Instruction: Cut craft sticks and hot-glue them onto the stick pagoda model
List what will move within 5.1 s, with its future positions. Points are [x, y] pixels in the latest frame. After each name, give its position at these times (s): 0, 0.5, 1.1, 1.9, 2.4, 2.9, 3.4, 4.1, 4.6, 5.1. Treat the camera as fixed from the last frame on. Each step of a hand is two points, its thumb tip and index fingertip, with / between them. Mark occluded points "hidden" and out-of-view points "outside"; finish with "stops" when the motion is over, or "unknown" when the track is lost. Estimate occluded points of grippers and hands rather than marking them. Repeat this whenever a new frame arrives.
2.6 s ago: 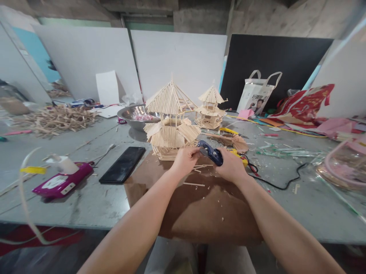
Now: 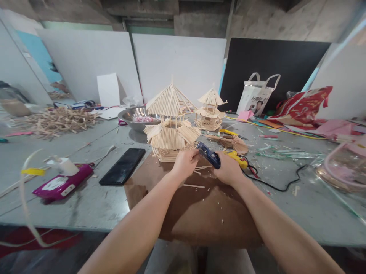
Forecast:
thin wooden craft stick: [197, 152] [197, 153] [197, 153] [197, 153] [197, 153] [197, 153] [200, 153] [179, 130] [177, 119] [178, 117]
left hand: [200, 156]/[202, 159] [200, 154]/[201, 160] [200, 154]/[201, 158] [200, 155]/[202, 158] [199, 157]/[203, 158] [199, 155]/[201, 159] [202, 155]/[201, 159] [186, 131]/[188, 135] [182, 120]/[181, 124] [180, 117]/[181, 121]
right hand: [214, 167]/[213, 156] [214, 167]/[214, 159] [214, 167]/[214, 159] [214, 167]/[214, 159] [214, 167]/[214, 156] [214, 167]/[215, 159] [215, 165]/[216, 157] [214, 168]/[216, 162] [214, 170]/[216, 166] [214, 171]/[215, 167]

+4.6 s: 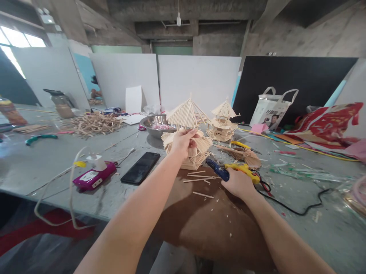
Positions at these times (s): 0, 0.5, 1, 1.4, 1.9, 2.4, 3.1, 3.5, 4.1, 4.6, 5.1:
blue cutting pliers: [218, 170] [218, 170] [217, 173] [216, 176] stops
right hand: [225, 180]/[227, 177] [225, 181]/[226, 177] [224, 182]/[225, 179] [220, 186]/[224, 181] stops

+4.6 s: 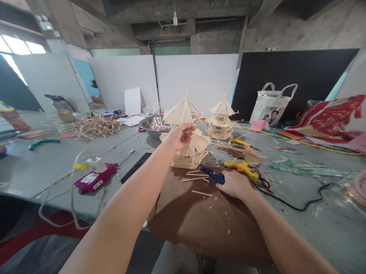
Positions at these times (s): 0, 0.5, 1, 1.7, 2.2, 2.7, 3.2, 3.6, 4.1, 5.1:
blue cutting pliers: [214, 175] [215, 175] [234, 158] [233, 161] [234, 161] [235, 161] [234, 162] [232, 162] [231, 163] [237, 160]
thin wooden craft stick: [190, 122] [191, 133] [205, 156] [215, 168] [215, 169] [191, 140] [191, 129] [191, 127] [192, 127] [218, 164]
left hand: [192, 125]/[192, 126] [194, 134]/[192, 134] [211, 158]/[207, 158] [218, 167]/[214, 168] [218, 170]/[216, 175] [195, 141]/[195, 146] [193, 130]/[193, 133] [192, 129]/[192, 131] [193, 127]/[193, 129] [220, 166]/[218, 168]
right hand: [219, 183]/[223, 180] [219, 184]/[223, 180] [224, 165]/[226, 162] [220, 167]/[221, 167] [221, 167]/[222, 166] [222, 166]/[224, 165] [221, 167]/[223, 165] [221, 168]/[222, 166] [220, 169]/[221, 167] [227, 161]/[226, 159]

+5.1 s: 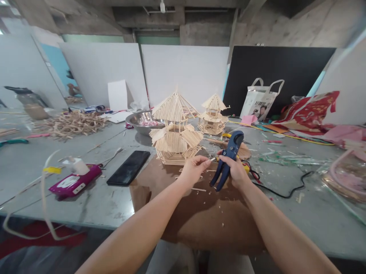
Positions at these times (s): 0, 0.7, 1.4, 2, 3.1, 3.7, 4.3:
blue cutting pliers: [229, 155] [244, 157] [227, 153] [226, 156] [214, 159] stops
thin wooden craft stick: [211, 160] [220, 172] [208, 157] [211, 162] [202, 156] [203, 157] hidden
left hand: [213, 162]/[211, 164] [223, 174]/[221, 176] [209, 159]/[208, 161] [212, 163]/[209, 168] [205, 160]/[207, 159] [205, 162]/[208, 162] unknown
right hand: [220, 156]/[219, 154] [244, 147]/[239, 152] [221, 161]/[221, 151] [217, 163]/[216, 157] [215, 170]/[213, 156] stops

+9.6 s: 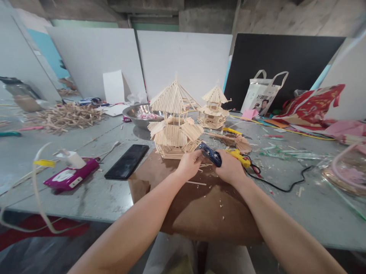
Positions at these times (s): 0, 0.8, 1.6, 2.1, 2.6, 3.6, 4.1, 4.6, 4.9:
right hand: [215, 165]/[214, 156] [216, 166]/[216, 160] [216, 166]/[217, 161] [217, 166]/[217, 161] [216, 166]/[218, 162] [217, 166]/[217, 160] [216, 166]/[218, 161] [217, 162]/[222, 158] [214, 163]/[223, 159]

